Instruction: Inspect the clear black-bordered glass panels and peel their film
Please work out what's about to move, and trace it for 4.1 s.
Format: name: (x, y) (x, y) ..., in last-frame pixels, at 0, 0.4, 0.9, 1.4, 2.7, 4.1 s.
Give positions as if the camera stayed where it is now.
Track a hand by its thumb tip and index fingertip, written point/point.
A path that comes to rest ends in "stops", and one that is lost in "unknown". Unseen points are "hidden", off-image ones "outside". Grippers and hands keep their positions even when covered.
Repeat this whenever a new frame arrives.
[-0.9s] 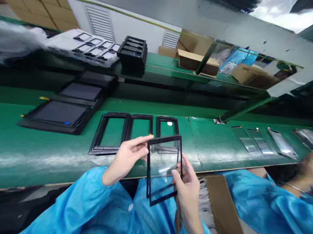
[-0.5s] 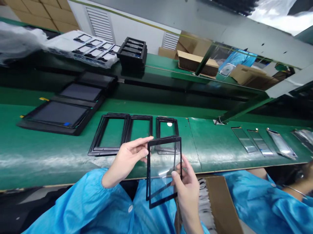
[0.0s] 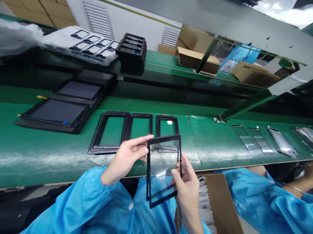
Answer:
clear black-bordered glass panel: (165, 170) (164, 168) (162, 175) (162, 174) (156, 174) (163, 164)
black plastic bezel frame: (163, 168) (163, 167) (162, 175) (162, 174) (156, 174) (163, 164)
left hand: (151, 148)/(152, 136) (151, 147)/(152, 135) (152, 154)/(154, 143) (158, 166)/(165, 149) (164, 163)/(170, 161) (148, 146)/(146, 138)
right hand: (173, 168)/(180, 153) (173, 168)/(180, 154) (186, 154)/(185, 142) (176, 155)/(175, 153) (179, 166)/(176, 160) (198, 158)/(188, 150)

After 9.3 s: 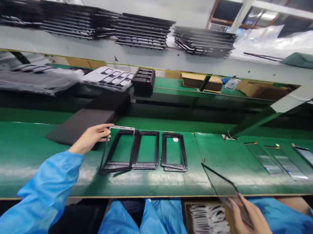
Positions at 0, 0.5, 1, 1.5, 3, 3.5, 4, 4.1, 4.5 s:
clear black-bordered glass panel: (225, 192) (174, 190) (177, 190) (175, 191) (172, 183) (172, 183) (168, 189) (168, 193) (168, 194)
black plastic bezel frame: (119, 150) (165, 174) (167, 174) (168, 173) (171, 182) (171, 182) (168, 189) (168, 193) (168, 194)
left hand: (114, 131)/(113, 127) (154, 161)/(157, 150) (156, 164)/(160, 153) (156, 163)/(158, 151) (159, 161)/(159, 149) (160, 161)/(160, 149) (158, 167)/(159, 156) (157, 170)/(159, 158) (157, 170)/(157, 159)
right hand: (228, 198)/(232, 191) (182, 184)/(187, 169) (183, 184)/(189, 170) (182, 185)/(187, 170) (180, 185)/(188, 170) (180, 184)/(188, 169) (193, 172)/(194, 159) (189, 169)/(187, 160) (187, 171)/(184, 167)

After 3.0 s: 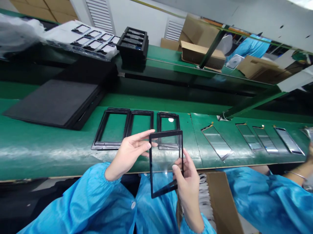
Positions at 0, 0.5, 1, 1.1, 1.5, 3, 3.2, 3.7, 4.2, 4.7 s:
clear black-bordered glass panel: (166, 162) (166, 162) (162, 168) (162, 173) (162, 174) (162, 166) (162, 167) (157, 172) (159, 172) (162, 173)
black plastic bezel frame: (166, 162) (166, 161) (162, 168) (162, 173) (162, 174) (162, 166) (162, 167) (157, 172) (159, 172) (162, 173)
left hand: (153, 143)/(153, 130) (154, 142)/(154, 130) (152, 148)/(153, 137) (151, 151)/(153, 139) (151, 152)/(151, 140) (146, 144)/(144, 136) (153, 149)/(159, 137) (161, 157)/(164, 155) (161, 150)/(162, 143) (158, 153)/(159, 138)
right hand: (174, 164)/(183, 149) (174, 163)/(182, 149) (189, 152)/(191, 139) (186, 149)/(184, 140) (183, 151)/(180, 147) (195, 159)/(191, 152) (190, 162)/(187, 158) (186, 161)/(182, 157) (194, 153)/(179, 156) (186, 153)/(174, 162)

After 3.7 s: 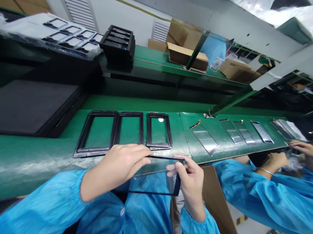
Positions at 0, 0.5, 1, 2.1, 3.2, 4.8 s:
clear black-bordered glass panel: (147, 174) (149, 174) (152, 174) (149, 174) (145, 198) (19, 103)
black plastic bezel frame: (147, 174) (149, 174) (152, 174) (149, 174) (145, 198) (19, 103)
left hand: (150, 158)/(153, 156) (149, 151)/(152, 144) (148, 154)/(148, 139) (153, 159)/(158, 155) (137, 165)/(144, 156) outside
right hand: (175, 159)/(171, 156) (182, 150)/(169, 155) (175, 152)/(164, 161) (178, 161)/(175, 158) (166, 170)/(167, 155) (164, 147)/(167, 138)

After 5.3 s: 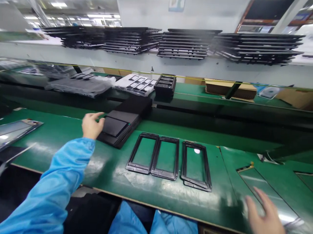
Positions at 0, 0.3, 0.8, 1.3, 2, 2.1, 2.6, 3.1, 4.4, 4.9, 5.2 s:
clear black-bordered glass panel: (269, 197) (258, 202) (255, 224) (207, 213) (207, 214) (206, 213) (206, 213) (205, 203) (210, 212) (210, 211) (207, 209)
black plastic bezel frame: (143, 152) (143, 152) (161, 165) (194, 188) (192, 183) (192, 183) (193, 182) (192, 197) (189, 216) (187, 213) (186, 211)
left hand: (109, 117)/(113, 121) (140, 126)/(139, 128) (154, 141)/(154, 135) (183, 169)/(185, 160) (182, 174)/(187, 165) (182, 173)/(187, 164) (181, 173)/(187, 164) (185, 176)/(187, 165) (185, 185)/(185, 175) (181, 184)/(180, 173) (185, 193)/(190, 177)

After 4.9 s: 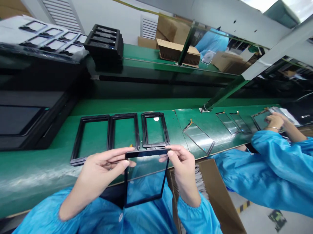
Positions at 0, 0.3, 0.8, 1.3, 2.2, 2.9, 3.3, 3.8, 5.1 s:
clear black-bordered glass panel: (146, 177) (145, 176) (146, 166) (145, 168) (144, 173) (138, 177) (140, 180) (151, 167) (159, 152)
black plastic bezel frame: (146, 177) (145, 176) (146, 166) (145, 168) (144, 173) (138, 177) (140, 180) (151, 167) (159, 152)
left hand: (132, 159)/(133, 149) (138, 164)/(143, 147) (129, 153)/(130, 144) (129, 153)/(125, 145) (143, 157)/(146, 155) (139, 153)/(144, 148) (137, 156)/(141, 150) (136, 151)/(136, 142) (143, 161)/(147, 150)
right hand: (167, 149)/(164, 148) (158, 153)/(155, 151) (179, 149)/(171, 154) (179, 149)/(173, 157) (171, 158)/(168, 155) (171, 149)/(160, 151) (170, 152)/(160, 160) (188, 147)/(179, 143) (164, 154)/(174, 139)

